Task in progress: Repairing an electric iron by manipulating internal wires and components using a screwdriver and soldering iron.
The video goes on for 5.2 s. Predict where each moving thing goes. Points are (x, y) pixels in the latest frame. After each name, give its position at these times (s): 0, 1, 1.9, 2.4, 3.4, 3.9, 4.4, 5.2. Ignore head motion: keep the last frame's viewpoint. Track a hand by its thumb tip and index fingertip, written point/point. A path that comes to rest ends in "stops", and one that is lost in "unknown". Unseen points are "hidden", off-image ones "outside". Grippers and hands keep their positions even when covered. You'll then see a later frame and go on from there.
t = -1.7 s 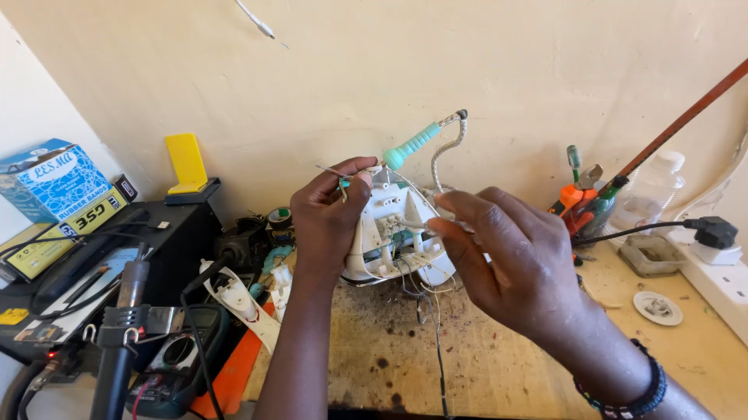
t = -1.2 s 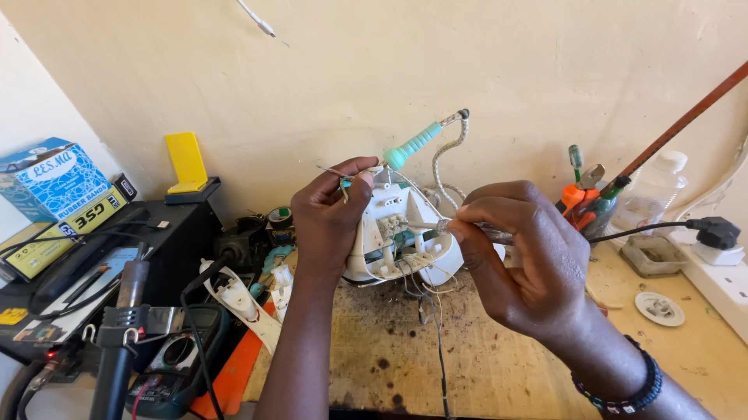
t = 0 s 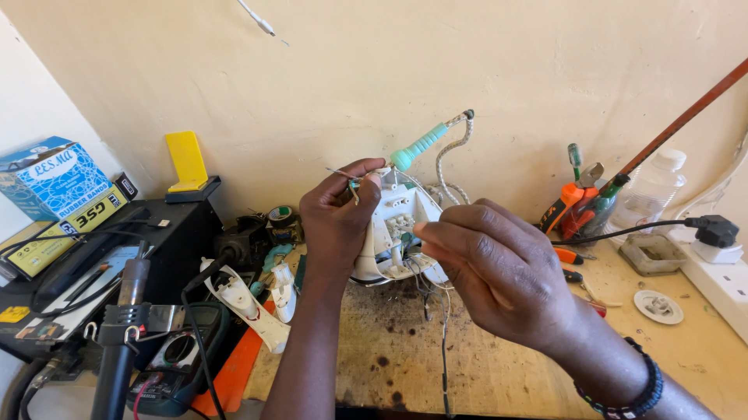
white and teal electric iron: (394, 233) (393, 234) (399, 242) (403, 256) (392, 254) (386, 251) (392, 255) (380, 252)
clear-handled tester screwdriver: (438, 237) (446, 238) (527, 198) (523, 217) (509, 293) stops
left hand: (370, 181)/(382, 163) (369, 182)/(380, 164) (372, 201)/(382, 181) (416, 240)/(421, 217) (433, 267)/(446, 263) (440, 252)/(441, 245) (411, 252)/(423, 247) (431, 268)/(445, 273)
right hand: (432, 245)/(422, 228) (419, 262)/(439, 203) (523, 194)/(521, 178) (518, 207)/(522, 182) (467, 221)/(451, 207) (435, 317)/(431, 321) (475, 334)/(465, 339) (434, 267)/(425, 256)

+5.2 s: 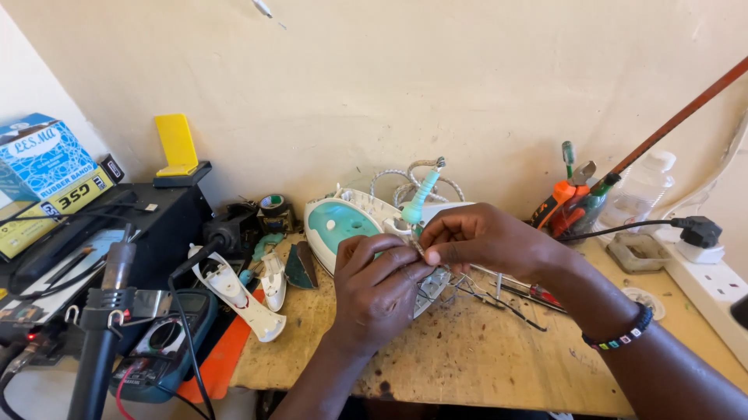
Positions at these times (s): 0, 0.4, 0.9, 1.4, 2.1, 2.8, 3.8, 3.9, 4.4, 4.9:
white and teal electric iron: (374, 243) (374, 246) (376, 246) (385, 246) (386, 248) (389, 251) stops
left hand: (425, 260)/(438, 266) (392, 252)/(410, 246) (404, 258)/(417, 255) (398, 249)/(403, 242) (411, 246)/(388, 240) (420, 225)/(433, 216) (431, 226)/(449, 208) (431, 220)/(449, 205) (429, 220)/(434, 213) (424, 241)/(432, 240)
right hand: (427, 260)/(418, 248) (428, 268)/(419, 248) (427, 250)/(423, 238) (430, 251)/(428, 240) (441, 250)/(428, 231) (441, 243)/(424, 215) (448, 216)/(442, 205) (446, 215)/(442, 205) (448, 235)/(439, 226) (428, 257)/(426, 247)

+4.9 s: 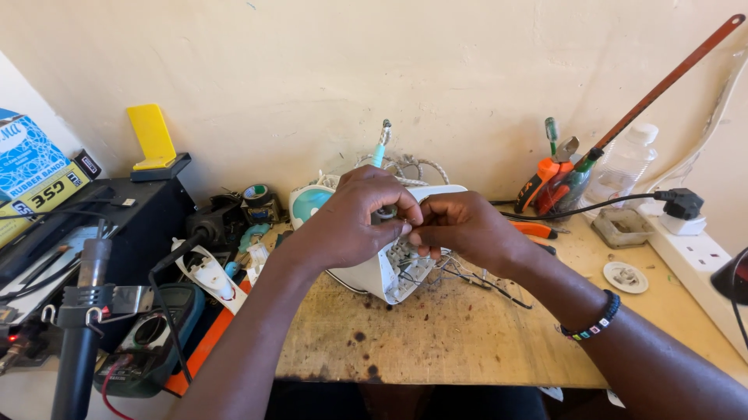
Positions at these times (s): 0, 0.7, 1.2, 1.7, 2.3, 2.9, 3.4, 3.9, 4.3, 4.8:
left hand: (405, 225)/(412, 224) (409, 231)/(417, 227) (414, 234)/(423, 225) (415, 234)/(421, 218) (408, 228)/(422, 220) (402, 219)/(420, 227) (390, 218)/(420, 234) (405, 214)/(419, 227) (405, 209)/(418, 224) (408, 215)/(418, 224)

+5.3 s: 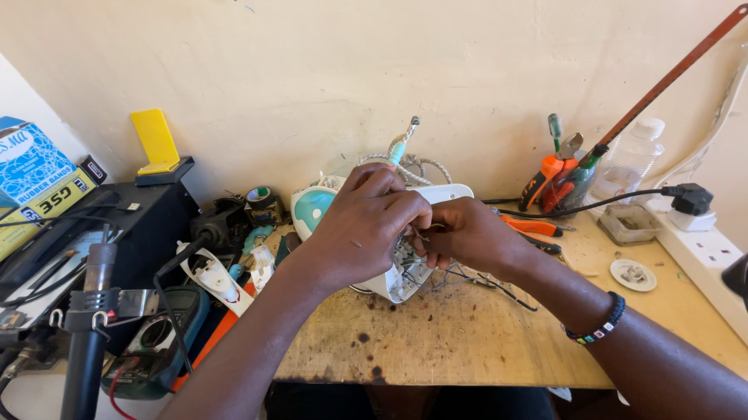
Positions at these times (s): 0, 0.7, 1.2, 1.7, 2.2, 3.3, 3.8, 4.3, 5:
white and teal electric iron: (368, 241) (368, 240) (370, 240) (369, 240) (370, 242) (369, 238) (362, 236) (355, 236) (353, 236)
left hand: (411, 216)/(418, 220) (409, 218)/(419, 231) (410, 219)/(424, 225) (416, 222)/(419, 231) (409, 224)/(419, 231) (424, 255)/(383, 188) (412, 259)/(376, 192) (406, 256)/(373, 196) (405, 257)/(374, 196)
right hand: (425, 241)/(409, 239) (425, 241)/(411, 236) (424, 242)/(417, 239) (413, 239)/(414, 236) (411, 244)/(412, 240) (412, 227)/(404, 217) (409, 234)/(396, 237) (412, 237)/(407, 246) (410, 236)/(409, 244)

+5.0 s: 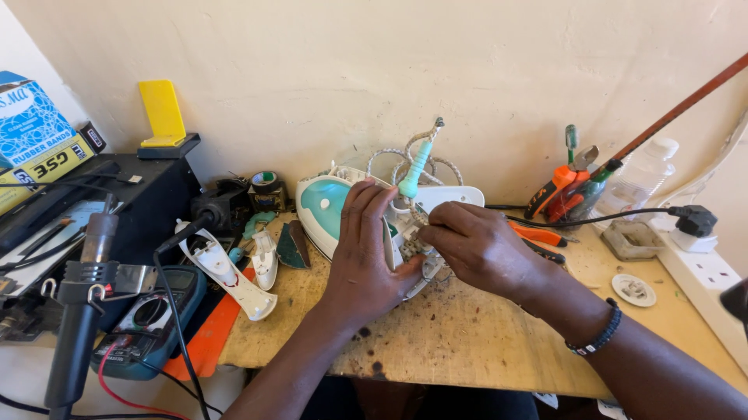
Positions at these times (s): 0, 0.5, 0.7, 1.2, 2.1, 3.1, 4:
white and teal electric iron: (368, 228) (369, 224) (370, 224) (366, 225) (354, 223) (349, 224) (361, 228)
left hand: (418, 253)/(396, 188) (427, 244)/(382, 186) (436, 250)/(374, 219) (418, 257)/(384, 220) (411, 259)/(383, 229) stops
right hand: (427, 232)/(425, 240) (421, 234)/(422, 238) (420, 235)/(423, 239) (415, 240)/(418, 246) (412, 251)/(416, 261) (409, 249)/(410, 259) (414, 248)/(405, 243)

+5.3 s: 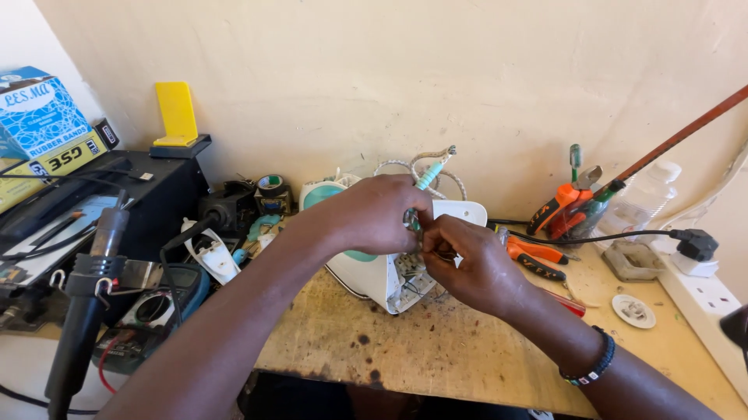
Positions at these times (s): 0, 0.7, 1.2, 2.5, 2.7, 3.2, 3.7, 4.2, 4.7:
clear-handled tester screwdriver: (503, 237) (503, 237) (503, 237) (493, 238) (479, 250) (469, 254) (465, 260) (462, 261) (458, 261)
left hand: (413, 242)/(429, 225) (409, 237)/(422, 221) (409, 242)/(413, 245) (408, 222)/(418, 228) (413, 224)/(424, 227) (420, 239)/(420, 229) (417, 237)/(426, 222) (413, 233)/(421, 217) (413, 240)/(418, 225)
right hand: (425, 252)/(425, 247) (425, 246)/(411, 255) (424, 251)/(432, 240) (511, 240)/(498, 236) (489, 257)/(472, 248) (482, 261)/(463, 247) (478, 266)/(458, 252) (472, 271)/(458, 258) (469, 270)/(453, 263)

